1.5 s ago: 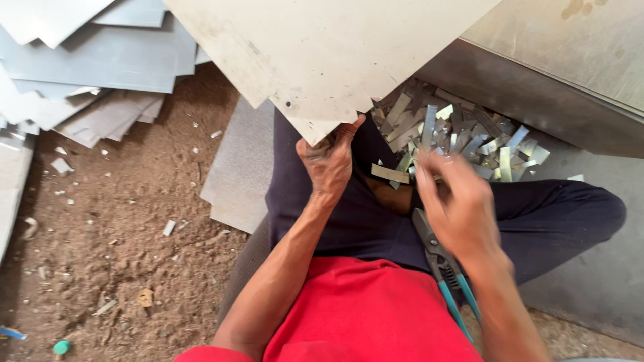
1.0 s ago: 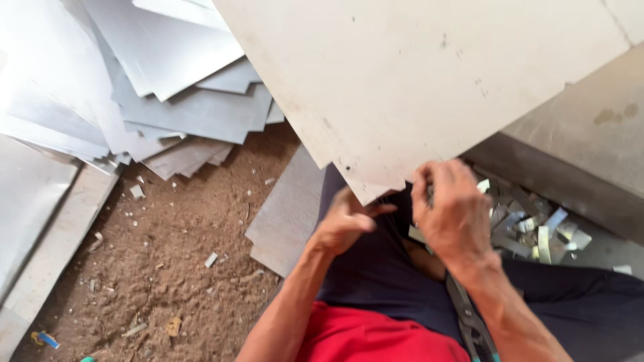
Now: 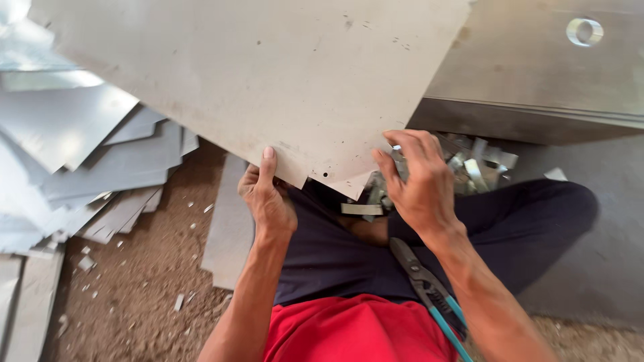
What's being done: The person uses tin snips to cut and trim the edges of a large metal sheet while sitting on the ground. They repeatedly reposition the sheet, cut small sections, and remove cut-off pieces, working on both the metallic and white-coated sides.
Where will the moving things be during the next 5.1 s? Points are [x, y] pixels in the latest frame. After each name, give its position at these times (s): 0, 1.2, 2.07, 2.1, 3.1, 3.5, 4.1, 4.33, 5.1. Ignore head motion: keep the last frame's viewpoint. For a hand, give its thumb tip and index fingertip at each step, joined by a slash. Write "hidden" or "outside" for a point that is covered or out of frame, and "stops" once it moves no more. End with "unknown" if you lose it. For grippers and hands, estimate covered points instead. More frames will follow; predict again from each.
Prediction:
white-coated metal sheet: [277, 70] outside hidden hidden hidden hidden hidden hidden hidden
large shiny metal sheet: [543, 50] [543, 50] outside outside outside outside outside outside outside
left hand: [264, 141]/[271, 155] [268, 12]/[282, 39] outside outside [393, 66]/[450, 22] outside outside [343, 21]/[381, 10] outside
right hand: [389, 152]/[396, 141] [544, 74]/[542, 87] outside outside outside outside outside outside outside

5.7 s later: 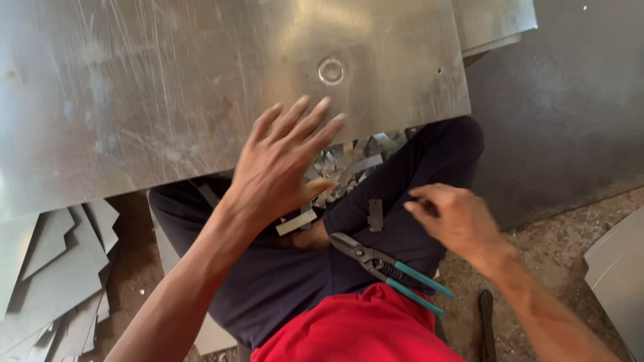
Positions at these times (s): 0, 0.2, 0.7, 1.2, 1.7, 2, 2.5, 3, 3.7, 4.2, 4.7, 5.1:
large shiny metal sheet: [221, 80] [257, 106] [290, 121] [307, 120] [309, 118] [311, 122] [310, 129] [298, 136] [249, 194] [227, 214] [270, 176] [306, 164]
teal-handled tin snips: [382, 266] [382, 266] [382, 266] [382, 266] [382, 266] [382, 266] [382, 266] [412, 262] [372, 251] [308, 253] [405, 219] [412, 238]
small brown metal template: [375, 214] [399, 221] [474, 209] [484, 203] [494, 196] [500, 192] [479, 191] [460, 189] stops
left hand: [329, 186]/[335, 118] [363, 149]/[408, 111] [360, 183]/[416, 144] [371, 177]/[421, 137] [370, 180]/[416, 136] [373, 180]/[421, 137] [374, 186]/[418, 142] [416, 172]/[416, 180] [265, 264]/[262, 238] [239, 273]/[246, 249] [325, 215]/[335, 210] [378, 190]/[384, 184]
right hand: [412, 207]/[418, 195] [392, 229]/[400, 209] [472, 211]/[477, 195] [431, 172]/[437, 162] [464, 182]/[465, 182] [508, 177]/[499, 170] [419, 169]/[425, 163] [441, 276]/[448, 253] [434, 289]/[406, 267] [368, 278]/[359, 265] [419, 282]/[404, 265] [403, 304]/[387, 267]

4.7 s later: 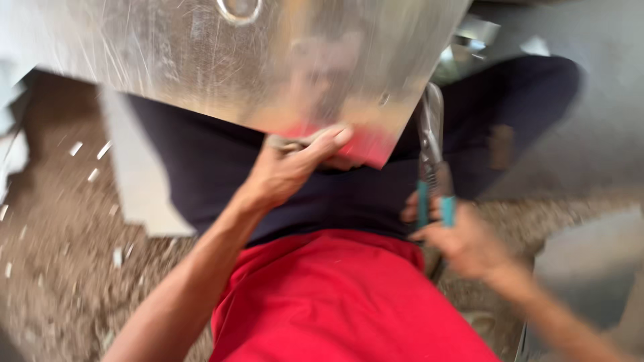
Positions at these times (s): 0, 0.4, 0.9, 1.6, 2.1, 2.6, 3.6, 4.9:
large shiny metal sheet: [262, 60] [323, 54] [324, 54] [302, 32] [271, 4] outside outside [259, 51]
teal-handled tin snips: [433, 161] [414, 176] [419, 171] [427, 137] [455, 173] [483, 162] [447, 115] [344, 141]
left hand: [334, 137]/[342, 130] [409, 116]/[411, 107] [402, 126]/[400, 118] [395, 135]/[395, 128] [428, 91]/[425, 86] [383, 103]/[379, 96] [474, 65]/[466, 62] [284, 145]/[276, 123]
right hand: [422, 230]/[402, 205] [394, 244]/[379, 201] [395, 217]/[380, 196] [394, 178]/[386, 177] [432, 224]/[421, 219] [442, 217]/[427, 192] [404, 174]/[394, 163] [404, 174]/[394, 166]

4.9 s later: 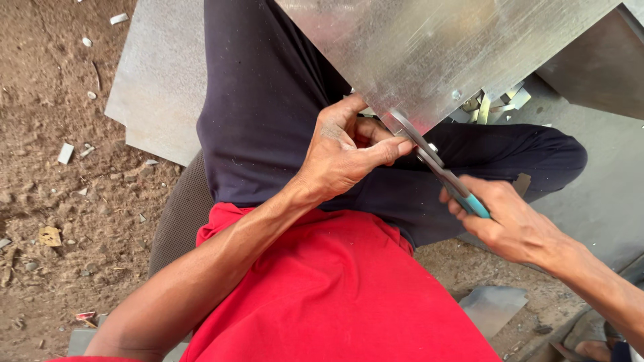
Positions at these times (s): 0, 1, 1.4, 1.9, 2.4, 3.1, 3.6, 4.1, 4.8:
large shiny metal sheet: [433, 45] [447, 37] [447, 48] [451, 47] [464, 57] [417, 35] [436, 33] [464, 37] [265, 10]
teal-handled tin snips: [436, 164] [531, 209] [542, 212] [509, 201] [527, 183] [563, 170] [565, 217] [583, 205] [403, 170]
left hand: [403, 144]/[397, 117] [490, 153]/[485, 143] [472, 152]/[470, 138] [448, 91]/[447, 98] [483, 106]/[484, 116] [500, 130]/[500, 119] [543, 138]/[528, 122] [342, 130]/[333, 73] [319, 76]/[327, 64]
right hand: [463, 216]/[452, 204] [435, 249]/[424, 228] [444, 244]/[432, 236] [457, 257]/[439, 233] [484, 234]/[477, 232] [437, 206]/[433, 200] [470, 247]/[463, 236] [474, 229]/[465, 222] [414, 216]/[394, 190]

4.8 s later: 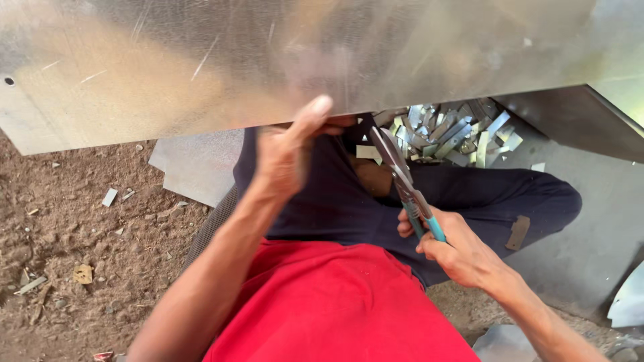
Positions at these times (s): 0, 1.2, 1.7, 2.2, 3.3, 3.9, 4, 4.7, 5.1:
large shiny metal sheet: [292, 55] [294, 78] [293, 69] [303, 75] [415, 64] [400, 35] [395, 31] [392, 41] [397, 49]
teal-handled tin snips: [404, 183] [502, 166] [493, 220] [521, 279] stops
small brown metal template: [518, 232] [518, 232] [518, 232] [518, 232] [530, 211] [502, 142] [504, 142] [518, 145] [490, 261]
left hand: [333, 106]/[341, 98] [438, 144]/[440, 129] [466, 114]/[459, 112] [473, 132]/[468, 118] [430, 179]/[412, 190] [434, 167]/[422, 174] [435, 164]/[422, 178] [434, 170]/[426, 180] [400, 174]/[402, 175]
right hand: [424, 240]/[404, 216] [412, 233]/[405, 223] [466, 261]/[468, 261] [457, 211]/[456, 199] [553, 229]/[574, 222] [525, 198]/[509, 188] [501, 214]/[483, 204] [546, 174]/[545, 166] [470, 288]/[476, 274]

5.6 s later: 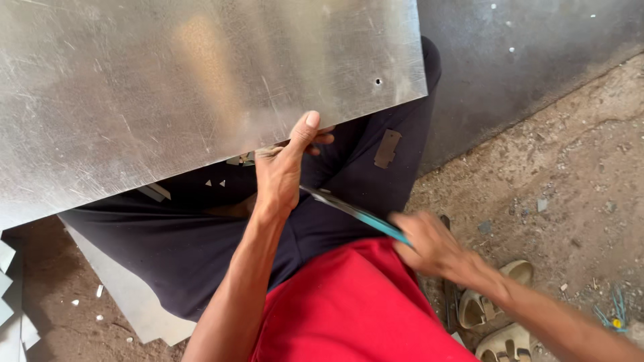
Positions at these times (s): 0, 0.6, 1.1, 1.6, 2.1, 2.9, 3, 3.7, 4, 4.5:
large shiny metal sheet: [196, 80] [222, 84] [226, 92] [123, 127] [93, 137] [94, 126] [93, 122] [94, 104] [81, 124] [13, 187]
teal-handled tin snips: [357, 213] [389, 138] [380, 130] [308, 228] [138, 251] [104, 251] [74, 254] [176, 211] [230, 192] [129, 219]
left hand: [314, 123]/[319, 124] [344, 111]/[349, 109] [343, 110]/[347, 105] [86, 184]/[93, 174] [148, 212]/[154, 205] [158, 214]/[166, 214] [163, 212]/[169, 213] [115, 202]/[82, 203] [162, 189]/[166, 211] [72, 255]/[72, 233]
right hand: [404, 242]/[403, 241] [399, 228]/[372, 206] [386, 211]/[375, 211] [387, 223]/[369, 215] [301, 218]/[271, 202] [276, 209]/[270, 204] [268, 212]/[256, 203] [322, 189]/[313, 184] [344, 175]/[331, 176] [272, 168]/[250, 165]

